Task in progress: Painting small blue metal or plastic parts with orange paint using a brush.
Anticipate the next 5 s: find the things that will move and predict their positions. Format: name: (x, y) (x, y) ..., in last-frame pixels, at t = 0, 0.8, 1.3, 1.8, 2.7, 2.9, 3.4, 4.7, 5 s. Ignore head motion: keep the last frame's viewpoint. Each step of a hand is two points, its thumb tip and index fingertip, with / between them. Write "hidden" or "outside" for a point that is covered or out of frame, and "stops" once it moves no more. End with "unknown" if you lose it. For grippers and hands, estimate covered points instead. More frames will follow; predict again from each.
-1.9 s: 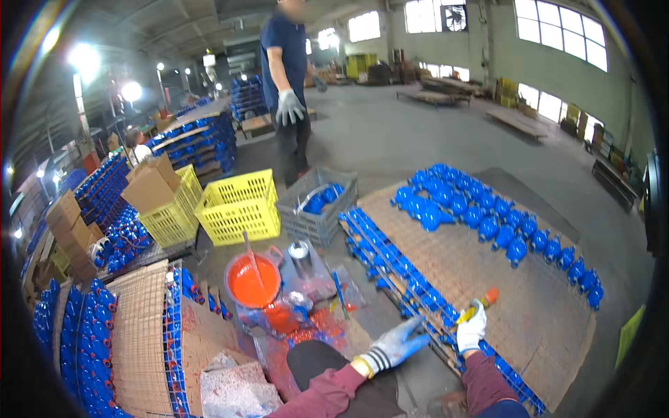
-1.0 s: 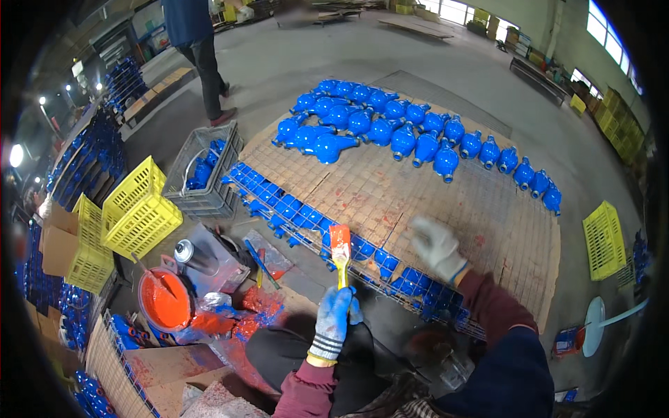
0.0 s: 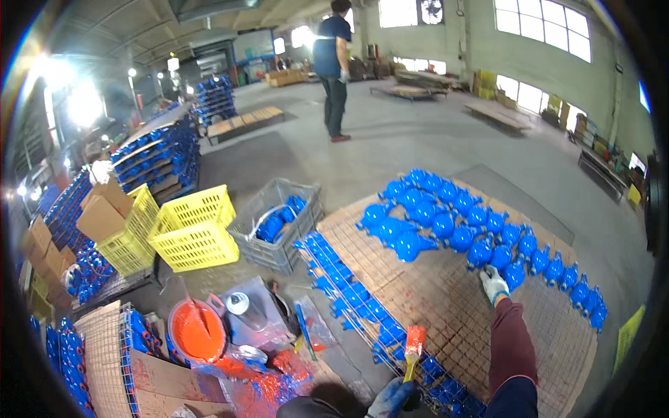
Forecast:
yellow-handled paintbrush: (412, 355) (374, 349) (388, 350) (384, 348) (357, 359) (355, 364) (359, 352) (492, 370) (566, 324)
blue valve housing: (501, 257) (509, 355) (511, 358) stops
blue valve housing: (480, 252) (480, 252) (481, 246) (473, 302) (476, 323) stops
blue valve housing: (514, 274) (514, 274) (501, 253) (500, 299) (501, 329) stops
blue valve housing: (411, 246) (411, 246) (411, 246) (411, 246) (419, 238) (421, 239) (455, 302) stops
blue valve housing: (389, 230) (389, 230) (389, 230) (389, 230) (398, 221) (399, 220) (421, 294) stops
left hand: (406, 386)/(409, 386) (377, 376)/(386, 377) (391, 380)/(398, 380) (393, 377)/(401, 373) (372, 387)/(376, 378) (373, 393)/(364, 383) (376, 380)/(382, 373) outside (319, 344)/(319, 334)
right hand: (482, 273)/(488, 266) (483, 390)/(487, 385) (466, 263)/(470, 255) (470, 332)/(471, 326) (378, 236)/(374, 223) (383, 235)/(378, 224) (422, 323)/(412, 319) (468, 386)/(477, 380) (555, 330)/(558, 323)

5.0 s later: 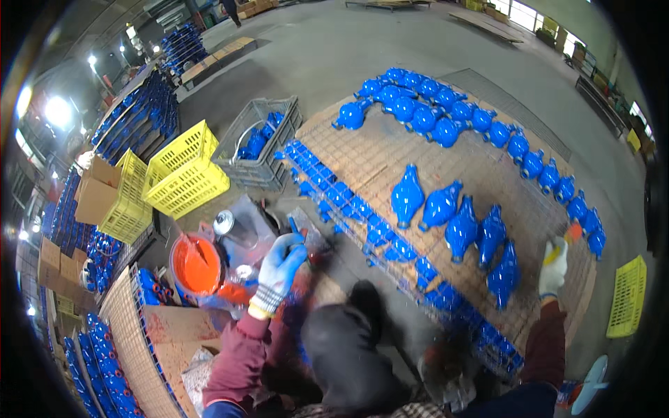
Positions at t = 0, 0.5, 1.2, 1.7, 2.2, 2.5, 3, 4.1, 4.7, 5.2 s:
yellow-handled paintbrush: (562, 242) (558, 270) (560, 272) (563, 290) (564, 287) (564, 284) (564, 281) (559, 283) (558, 287) (557, 290)
blue valve housing: (351, 115) (350, 112) (376, 190) stops
blue valve housing: (371, 88) (371, 88) (371, 88) (371, 88) (379, 83) (374, 85) (346, 101) (334, 150) stops
blue valve housing: (389, 95) (389, 95) (389, 95) (389, 95) (391, 95) (379, 102) (355, 122) (355, 175) stops
blue valve housing: (403, 108) (403, 108) (403, 108) (403, 108) (403, 108) (403, 108) (403, 108) (389, 119) (387, 127) (387, 127)
blue valve housing: (422, 119) (422, 119) (422, 119) (422, 119) (422, 119) (422, 119) (422, 119) (412, 131) (409, 140) (409, 140)
left hand: (301, 250)/(301, 241) (348, 128)/(330, 109) (370, 208)/(360, 190) (375, 103)/(367, 95) (371, 105)/(368, 95) (359, 114)/(360, 104) (342, 136)/(331, 123) (400, 152)/(391, 142) (392, 84)/(382, 76) (399, 91)/(388, 85)
right hand: (551, 247)/(555, 240) (556, 270)/(556, 264) (554, 273)/(560, 269) (562, 290)/(562, 285) unknown

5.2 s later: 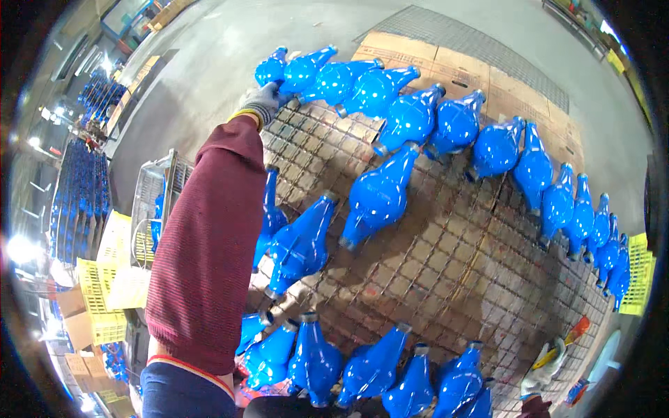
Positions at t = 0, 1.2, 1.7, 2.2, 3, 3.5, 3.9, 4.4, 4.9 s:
yellow-handled paintbrush: (561, 344) (571, 299) hidden outside outside outside (187, 400) outside hidden
blue valve housing: (271, 70) outside hidden hidden outside outside outside outside outside
blue valve housing: (301, 73) (222, 208) stops
left hand: (292, 92)/(276, 86) outside unknown
right hand: (553, 350)/(557, 342) (559, 300)/(568, 287) unknown

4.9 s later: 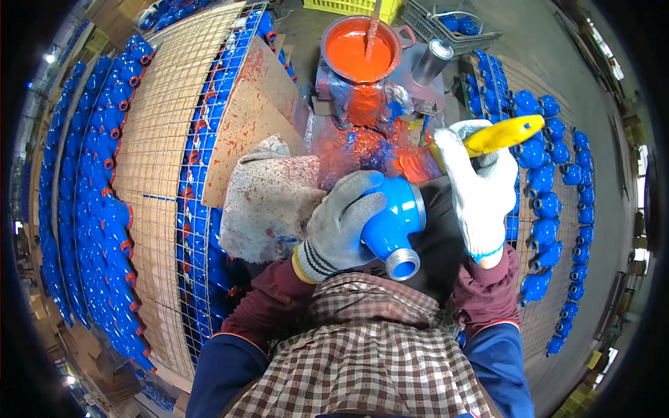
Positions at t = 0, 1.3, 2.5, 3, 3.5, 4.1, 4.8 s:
yellow-handled paintbrush: (470, 146) (462, 179) (442, 167) (493, 156) (454, 147) (465, 196) (495, 177)
blue valve housing: (389, 217) (354, 206) (375, 232) (392, 241) (403, 229) (373, 241) (369, 213)
left hand: (395, 239)/(387, 196) (335, 180)/(402, 200) (329, 207)/(386, 206) (372, 233)/(411, 203) (389, 245)/(412, 211) (354, 268)/(378, 192) (379, 255)/(363, 181)
right hand: (438, 142)/(449, 134) (474, 178)/(470, 163) (456, 172)/(443, 164) (502, 151)/(496, 141) (431, 159)/(450, 153) (478, 191)/(471, 182) (509, 176)/(505, 165)

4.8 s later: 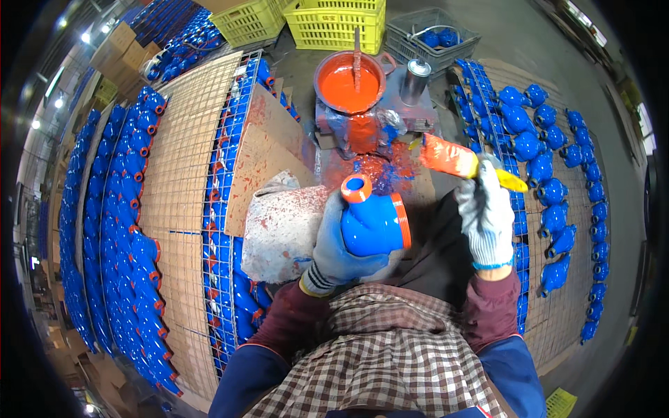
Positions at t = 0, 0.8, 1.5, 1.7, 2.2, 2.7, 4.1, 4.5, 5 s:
yellow-handled paintbrush: (476, 168) (460, 194) (507, 202) (511, 214) (476, 214) (463, 245) (466, 193) (468, 198) (470, 186)
blue valve housing: (369, 222) (368, 221) (345, 198) (376, 226) (390, 236) (387, 226) (374, 220) stops
left hand: (382, 258)/(360, 195) (377, 241)/(373, 221) (369, 225)/(321, 170) (383, 247)/(380, 229) (401, 262)/(408, 267) (392, 242)/(396, 238) (394, 236)/(356, 207) (398, 239)/(367, 219) (393, 235)/(368, 219)
right hand: (488, 164)/(484, 155) (436, 193)/(448, 182) (522, 204)/(511, 192) (524, 208)/(522, 198) (453, 219)/(470, 197) (444, 244)/(458, 237) (479, 181)/(475, 173) (465, 186)/(469, 180) (462, 178)/(469, 168)

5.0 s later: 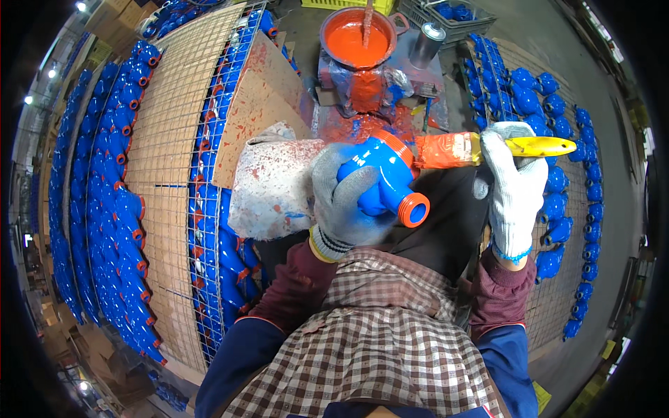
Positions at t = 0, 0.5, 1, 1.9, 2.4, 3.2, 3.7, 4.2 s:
yellow-handled paintbrush: (489, 148) (482, 157) (494, 192) (474, 214) (481, 204) (489, 188) (474, 54) (439, 44)
spray paint can: (426, 44) (426, 44) (426, 44) (426, 44) (426, 44) (426, 44) (426, 44) (415, 56)
blue valve housing: (378, 177) (380, 181) (380, 193) (381, 184) (348, 167) (380, 186) (335, 88) (320, 93)
left hand: (397, 194)/(375, 170) (390, 201)/(382, 181) (388, 210)/(400, 219) (389, 203)/(400, 203) (308, 146)/(339, 137) (342, 161)/(385, 159) (287, 61)/(344, 62) (288, 76)/(313, 73)
right hand: (482, 138)/(489, 130) (452, 155)/(464, 140) (481, 207)/(495, 180) (454, 218)/(468, 198) (468, 207)/(482, 197) (486, 193)/(493, 181) (451, 54)/(466, 42) (407, 62)/(432, 36)

